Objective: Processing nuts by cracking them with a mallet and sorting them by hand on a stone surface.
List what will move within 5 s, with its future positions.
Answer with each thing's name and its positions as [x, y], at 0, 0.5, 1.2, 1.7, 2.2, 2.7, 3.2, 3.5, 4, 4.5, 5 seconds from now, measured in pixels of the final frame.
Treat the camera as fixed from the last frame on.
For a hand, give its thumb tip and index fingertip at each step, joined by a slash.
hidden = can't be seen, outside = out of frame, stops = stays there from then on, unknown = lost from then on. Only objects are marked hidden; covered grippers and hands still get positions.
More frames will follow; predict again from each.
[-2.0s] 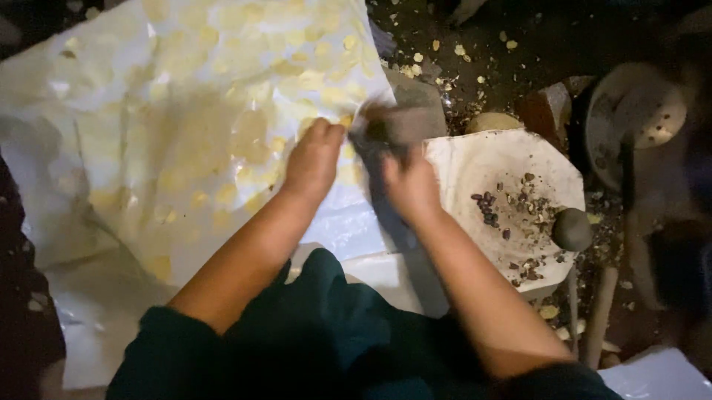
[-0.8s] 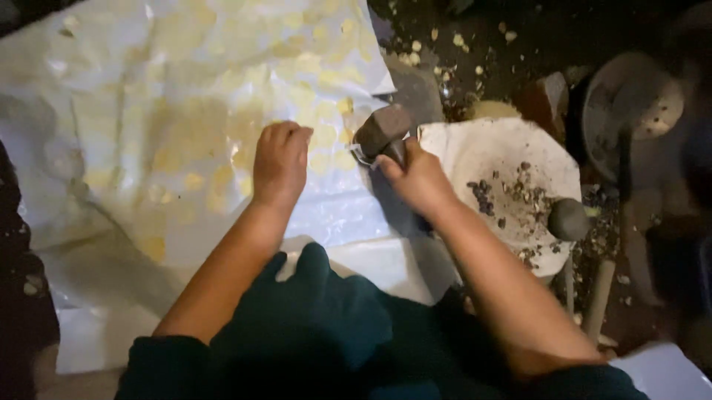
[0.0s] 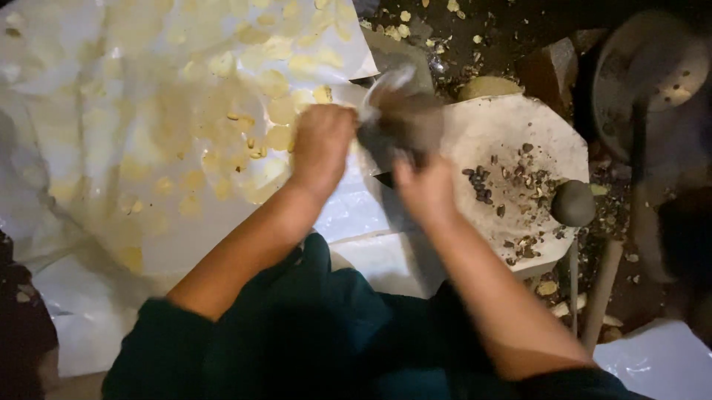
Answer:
metal mallet with dark handle: [407, 128] [394, 138] [395, 162] [393, 169] [379, 175] [372, 172] [395, 186] [367, 186] [403, 138] [340, 189] [332, 188]
left hand: [355, 129]/[354, 124] [317, 156]/[320, 150] [294, 150]/[283, 136] [303, 153]/[298, 151] [313, 153]/[310, 147] [277, 148]/[274, 146] [335, 175]/[335, 151] [272, 153]/[271, 144] [311, 178]/[315, 160] [267, 131]/[263, 113] [250, 133]/[252, 120]
right hand: [403, 159]/[425, 164] [384, 159]/[406, 157] [381, 189]/[407, 182] [382, 189]/[408, 178] [376, 205]/[403, 190] [372, 200]/[393, 188] [376, 201]/[397, 176] [364, 208]/[389, 187] [384, 191]/[398, 174] [347, 215]/[365, 189] [337, 212]/[356, 185]

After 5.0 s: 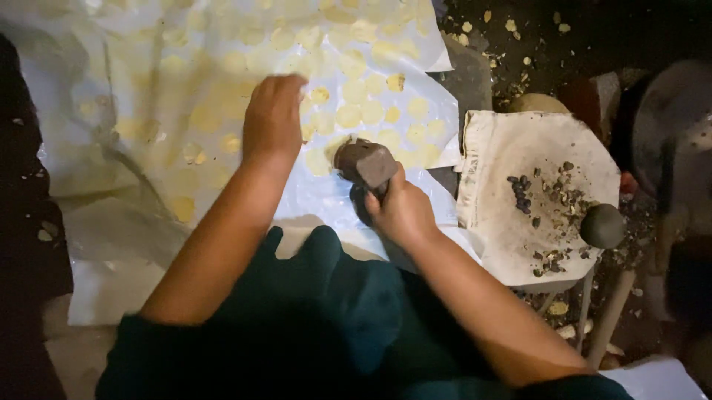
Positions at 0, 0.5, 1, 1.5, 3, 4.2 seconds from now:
metal mallet with dark handle: [369, 169] [391, 188] [389, 161] [360, 161] [391, 174] [389, 162]
round grey stone: [602, 226] [602, 226] [602, 226] [602, 226] [602, 226] [627, 256]
plastic sheet with flattened yellow chips: [234, 94] [234, 94] [234, 94] [234, 94] [287, 43] [500, 92]
left hand: [302, 100]/[307, 86] [331, 176]/[327, 145] [327, 137]/[313, 96] [323, 138]/[311, 95] [370, 75]/[378, 41] [531, 229]/[534, 223]
right hand: [371, 194]/[393, 170] [385, 224]/[389, 191] [383, 201]/[408, 184] [366, 199]/[388, 179] [417, 218]/[428, 180] [569, 253]/[598, 231]

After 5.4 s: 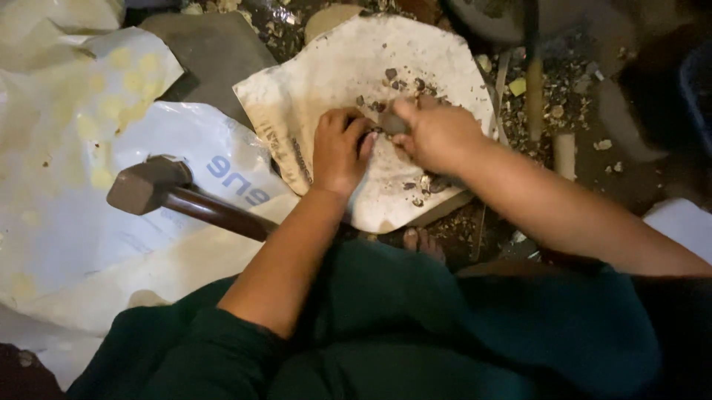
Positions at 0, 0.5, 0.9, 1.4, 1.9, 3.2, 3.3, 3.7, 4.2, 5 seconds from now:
round grey stone: [397, 118] [390, 129] [394, 121] [378, 133] [387, 133] [378, 128] [379, 126] [394, 125] [413, 125] [395, 119]
left hand: [375, 138]/[371, 129] [369, 140]/[365, 119] [368, 138]/[370, 130] [365, 139]/[359, 122] [371, 141]/[366, 135] [368, 136]/[367, 115] [363, 140]/[367, 121] [359, 137]/[370, 124] [376, 132]/[371, 126] [365, 130]/[363, 122]
right hand: [403, 145]/[404, 117] [401, 146]/[397, 115] [401, 140]/[403, 113] [391, 147]/[387, 113] [402, 157]/[399, 124] [392, 141]/[391, 108] [393, 145]/[391, 112] [400, 144]/[413, 119] [419, 143]/[428, 112] [402, 139]/[407, 111]

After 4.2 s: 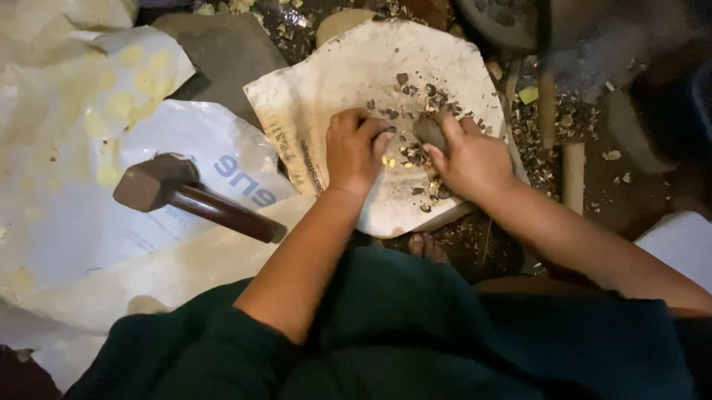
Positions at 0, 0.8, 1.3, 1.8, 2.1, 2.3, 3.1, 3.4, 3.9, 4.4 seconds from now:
round grey stone: [429, 132] [411, 127] [396, 135] [397, 126] [419, 124] [391, 132] [399, 117] [407, 143] [410, 114] [400, 129]
left hand: [389, 138]/[385, 131] [379, 135]/[377, 127] [374, 139]/[377, 121] [373, 144]/[375, 137] [392, 137]/[389, 127] [374, 146]/[371, 122] [367, 142]/[369, 131] [381, 142]/[376, 134] [370, 142]/[369, 125] [373, 132]/[364, 113]
right hand: [432, 150]/[442, 120] [415, 146]/[422, 119] [407, 151]/[401, 120] [404, 151]/[406, 121] [425, 142]/[431, 114] [402, 148]/[397, 116] [405, 132]/[410, 105] [410, 159]/[413, 127] [412, 133]/[418, 99] [400, 149]/[402, 116]

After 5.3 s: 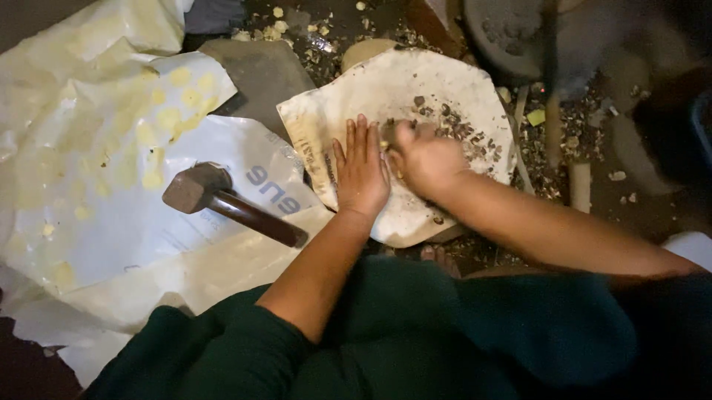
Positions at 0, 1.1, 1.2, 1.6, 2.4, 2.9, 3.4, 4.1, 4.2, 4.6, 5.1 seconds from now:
round grey stone: [396, 134] [452, 121] stops
handful of yellow nut kernels: [414, 181] [414, 181] [414, 181] [414, 181] [414, 181] [404, 162] [411, 173] [415, 180] [416, 182] [402, 171] [379, 154]
left hand: [382, 162]/[374, 128] [420, 170]/[426, 162] [419, 169]/[423, 160] [404, 180]/[414, 156] [398, 152]/[396, 169] [414, 158]/[420, 154] [444, 181]/[436, 167] [434, 191]/[433, 177] [432, 192]/[434, 178] [423, 178]/[424, 172] [376, 120]/[376, 146]
right hand: [398, 158]/[407, 130] [455, 178]/[462, 170] [460, 176]/[465, 166] [473, 179]/[459, 165] [454, 178]/[451, 169] [464, 154]/[459, 149] [446, 170]/[441, 173] [442, 176]/[438, 187] [437, 178]/[434, 191] [457, 169]/[449, 173] [439, 191]/[437, 183]

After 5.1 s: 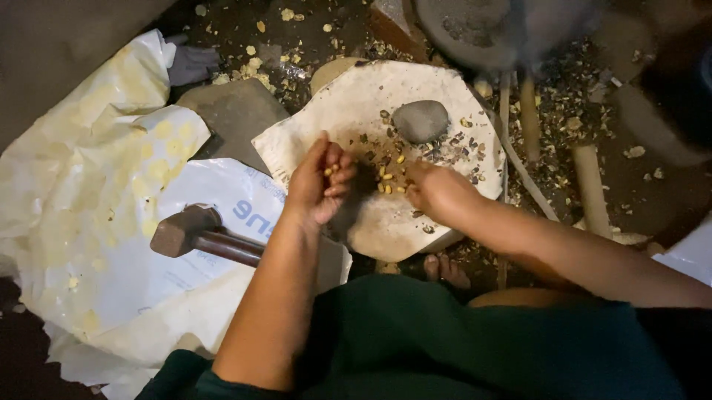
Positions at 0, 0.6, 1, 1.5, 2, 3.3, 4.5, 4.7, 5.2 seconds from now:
metal mallet with dark handle: [202, 238] [202, 238] [202, 238] [202, 238] [202, 238] [202, 238] [169, 221] [128, 206] [164, 216]
handful of yellow nut kernels: [332, 171] [387, 181] [387, 181] [412, 165] [411, 179] hidden hidden hidden hidden
left hand: [326, 139]/[332, 163] [352, 160]/[353, 154] [362, 162]/[365, 156] [364, 167]/[363, 163] [382, 195]/[384, 181] [41, 276]/[52, 258] [129, 275]/[119, 274] [128, 278]/[117, 277] [121, 287]/[115, 287]
right hand: [411, 192]/[410, 184] [399, 191]/[394, 172] [394, 179]/[384, 165] [405, 182]/[402, 175] [405, 193]/[406, 186] [212, 264]/[216, 236] [153, 255]/[171, 229] [118, 251]/[134, 225] [149, 250]/[164, 227]

